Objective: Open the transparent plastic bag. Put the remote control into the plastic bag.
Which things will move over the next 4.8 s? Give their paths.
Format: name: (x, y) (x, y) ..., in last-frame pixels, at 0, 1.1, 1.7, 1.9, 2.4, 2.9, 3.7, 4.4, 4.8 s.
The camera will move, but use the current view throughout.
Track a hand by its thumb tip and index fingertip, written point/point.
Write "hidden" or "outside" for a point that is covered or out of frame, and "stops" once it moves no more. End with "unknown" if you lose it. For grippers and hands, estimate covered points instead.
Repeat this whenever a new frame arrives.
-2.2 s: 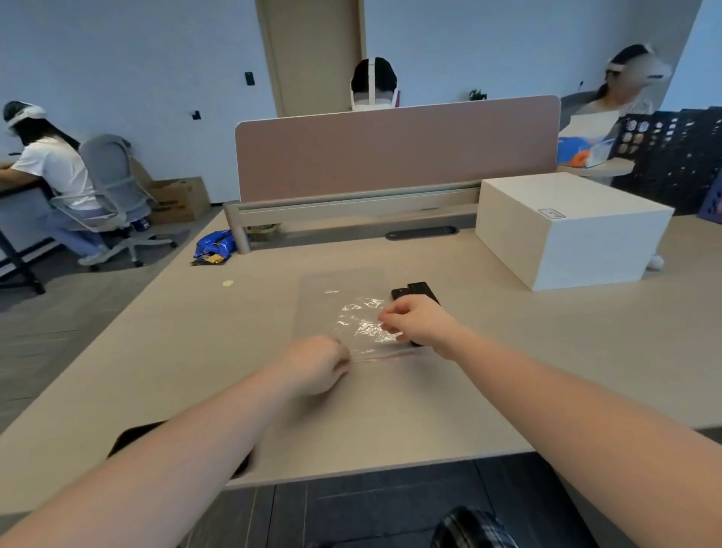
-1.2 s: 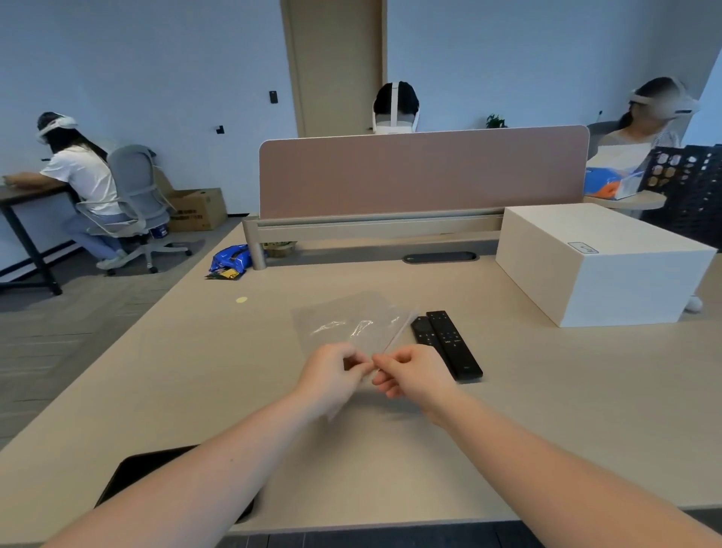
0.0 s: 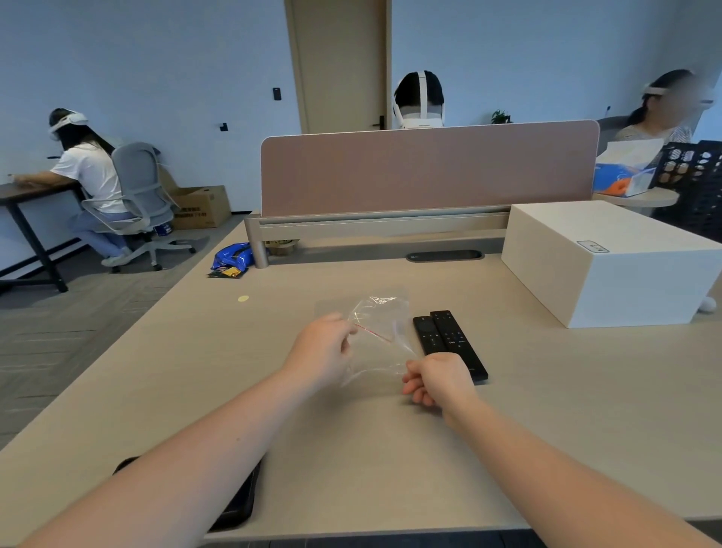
short black remote control: (430, 338) (430, 341) (428, 296) (392, 309) (394, 353) (358, 329) (347, 318) stops
long black remote control: (458, 345) (458, 345) (458, 345) (458, 345) (458, 345) (458, 345) (458, 345) (465, 338) (453, 311)
left hand: (343, 340)/(358, 330) (322, 335)/(330, 335) (336, 334)/(335, 333) (340, 325)/(342, 324) (356, 333)/(358, 335) (351, 343)/(359, 341) (344, 350)/(352, 348) (354, 344)/(356, 347) (358, 333)/(363, 334)
right hand: (412, 369)/(409, 380) (423, 365)/(435, 370) (442, 320)/(446, 313) (414, 329)/(409, 315) (408, 364)/(409, 371) (358, 350)/(365, 346) (373, 349)/(365, 348) (469, 356)/(482, 341) (463, 328)/(466, 309)

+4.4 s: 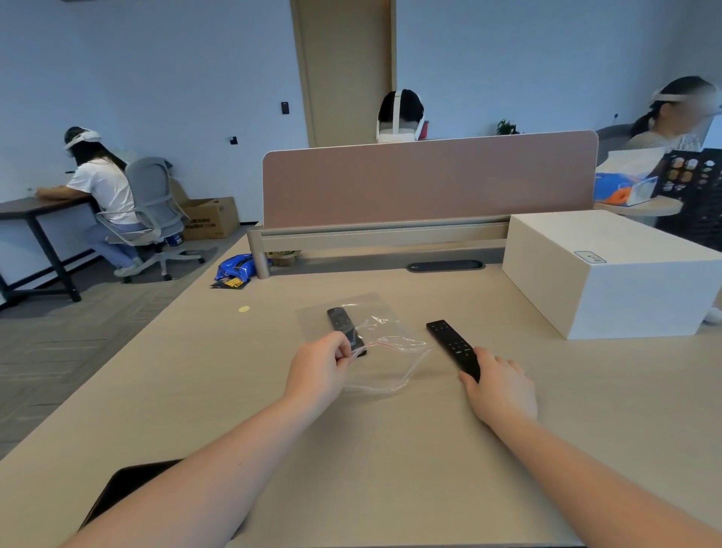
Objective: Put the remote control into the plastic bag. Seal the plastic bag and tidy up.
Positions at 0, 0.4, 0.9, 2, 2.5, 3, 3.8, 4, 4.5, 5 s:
long black remote control: (458, 350) (441, 323) (434, 365) (381, 351) (365, 329) stops
left hand: (348, 356)/(349, 358) (352, 344)/(357, 345) (354, 338)/(360, 340) (350, 354)/(355, 353) (346, 356)/(351, 356) (363, 398)/(356, 369) (307, 414)/(307, 404) (318, 403)/(310, 401) (326, 375)/(316, 387) (324, 377)/(316, 389)
right hand: (464, 368)/(478, 353) (456, 340)/(459, 320) (448, 369)/(446, 366) (410, 380)/(409, 383) (389, 371)/(379, 365) (431, 358)/(417, 344) (427, 367)/(416, 360) (382, 409)/(375, 373) (358, 380)/(368, 388) (339, 370)/(350, 380)

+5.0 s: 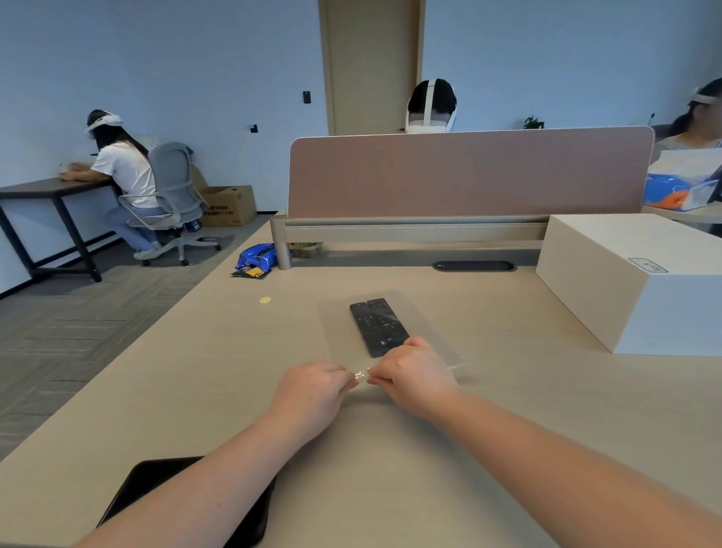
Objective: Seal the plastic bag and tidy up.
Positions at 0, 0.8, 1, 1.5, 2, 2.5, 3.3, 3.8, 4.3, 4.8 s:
transparent zip plastic bag: (381, 337) (382, 336) (383, 336) (385, 337) (388, 343) (390, 343) (391, 352) (389, 354) (464, 330) (509, 313)
short black remote control: (368, 329) (368, 329) (368, 329) (368, 329) (368, 329) (368, 329) (368, 329) (371, 330) (448, 307) (501, 293)
long black remote control: (389, 327) (389, 327) (389, 327) (389, 327) (389, 327) (389, 327) (389, 327) (394, 330) (470, 310) (521, 297)
left hand: (353, 378)/(342, 390) (348, 387)/(342, 397) (350, 387)/(338, 397) (346, 396)/(339, 400) (349, 394)/(331, 404) (345, 388)/(338, 397) (346, 336)/(337, 326) (345, 335)/(352, 327) (413, 315)/(416, 298) (465, 297)/(466, 287)
right hand: (369, 372)/(379, 383) (404, 397)/(395, 401) (414, 389)/(403, 397) (451, 379)/(441, 391) (509, 406)/(490, 402) (473, 387)/(460, 379) (435, 326)/(443, 322) (421, 328)/(426, 333) (506, 302)/(508, 305) (561, 293)/(557, 287)

